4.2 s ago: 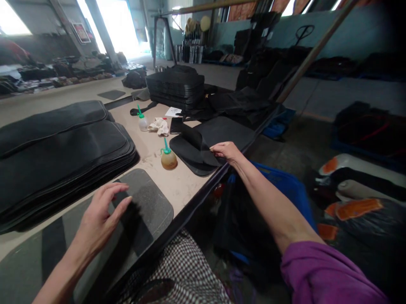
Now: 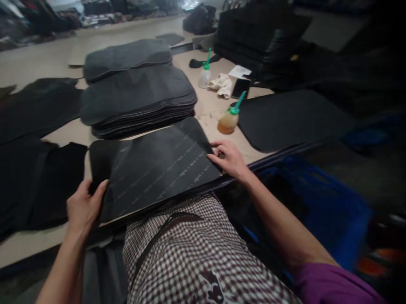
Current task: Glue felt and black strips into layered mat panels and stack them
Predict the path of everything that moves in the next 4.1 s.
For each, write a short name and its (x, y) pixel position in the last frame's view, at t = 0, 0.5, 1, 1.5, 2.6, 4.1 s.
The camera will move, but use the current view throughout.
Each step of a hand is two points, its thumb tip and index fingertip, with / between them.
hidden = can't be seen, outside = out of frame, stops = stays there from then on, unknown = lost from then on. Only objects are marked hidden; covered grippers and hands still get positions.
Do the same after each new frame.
black lining sheet with printed text: (157, 169) (166, 165) (166, 164) (163, 164) (161, 167) (155, 168)
left hand: (108, 183)/(99, 180) (105, 181)/(100, 187) (105, 183)/(98, 191) (106, 183)/(95, 179) (129, 163)/(122, 149) (141, 213)/(130, 190)
right hand: (211, 156)/(219, 159) (209, 157)/(218, 159) (209, 159)/(218, 158) (209, 156)/(215, 149) (201, 146)/(201, 137) (197, 172)/(196, 152)

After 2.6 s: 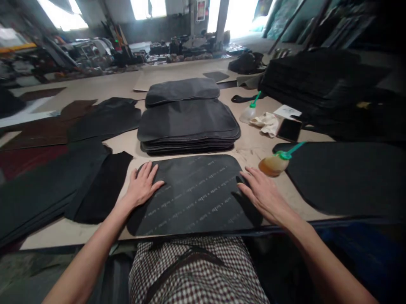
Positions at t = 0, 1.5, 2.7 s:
left hand: (162, 181)/(159, 166) (165, 240)/(162, 212) (148, 169)/(143, 169)
right hand: (239, 184)/(239, 173) (231, 212)/(233, 189) (235, 164)/(236, 166)

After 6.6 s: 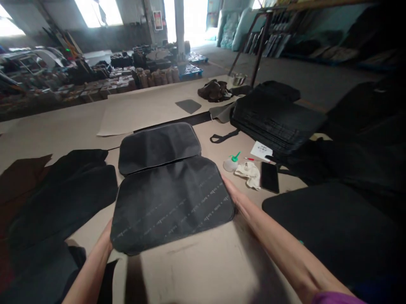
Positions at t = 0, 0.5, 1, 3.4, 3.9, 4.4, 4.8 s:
black lining sheet with printed text: (173, 203) (174, 207) (187, 250) hidden hidden hidden hidden
stack of black mat panels: (173, 215) (174, 219) (188, 261) (159, 137) (162, 138) (163, 142) (163, 142)
right hand: (215, 172)/(208, 180) (219, 180)/(212, 185) (245, 212)/(231, 221) (192, 117)/(189, 121) unknown

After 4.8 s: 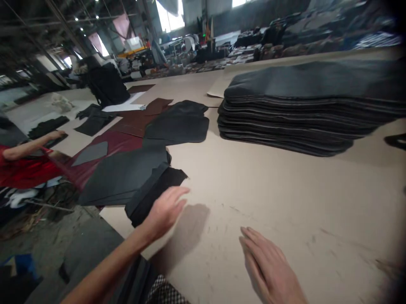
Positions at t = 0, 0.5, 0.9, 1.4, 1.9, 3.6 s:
bundle of black fabric strips: (154, 190) (160, 194) (164, 203) (160, 204) stops
black felt sheet: (121, 175) (121, 175) (121, 175) (123, 175) (124, 172) (230, 232)
left hand: (183, 201)/(189, 192) (154, 194)/(148, 182) (170, 196)/(164, 183) (145, 188)/(143, 178) (139, 185)/(142, 181) (180, 229)/(181, 231)
right hand: (250, 258)/(242, 240) (247, 258)/(240, 245) (246, 254)/(240, 241) (250, 254)/(242, 244) (252, 255)/(243, 246) outside

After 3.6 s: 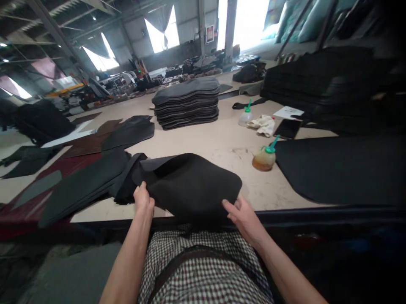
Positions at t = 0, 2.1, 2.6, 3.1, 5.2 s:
black felt sheet: (189, 186) (201, 209) stops
smooth black leather sheet: (129, 133) (129, 135) (126, 133) (149, 144) (195, 168)
left hand: (145, 179)/(146, 180) (154, 137)/(150, 134) (142, 129)/(141, 128) (159, 137)/(161, 131) (169, 151)/(164, 153)

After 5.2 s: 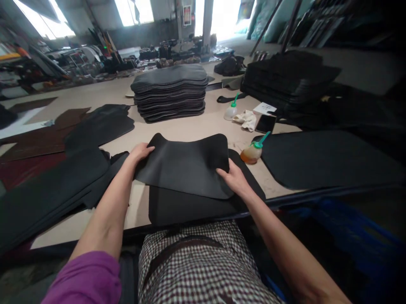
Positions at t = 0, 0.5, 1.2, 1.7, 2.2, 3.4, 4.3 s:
smooth black leather sheet: (185, 165) (169, 148) (173, 174) (182, 180) (169, 167) (180, 179) (179, 181)
left hand: (157, 148)/(151, 150) (110, 139)/(111, 140) (122, 167)/(122, 166) (146, 181)/(141, 173) (130, 183)/(121, 190) (132, 185)/(128, 181) (132, 187)/(125, 180)
right hand: (217, 168)/(217, 157) (223, 142)/(220, 134) (225, 164)/(221, 155) (224, 180)/(226, 158) (231, 176)/(236, 161) (229, 173)/(232, 162) (223, 177)/(232, 161)

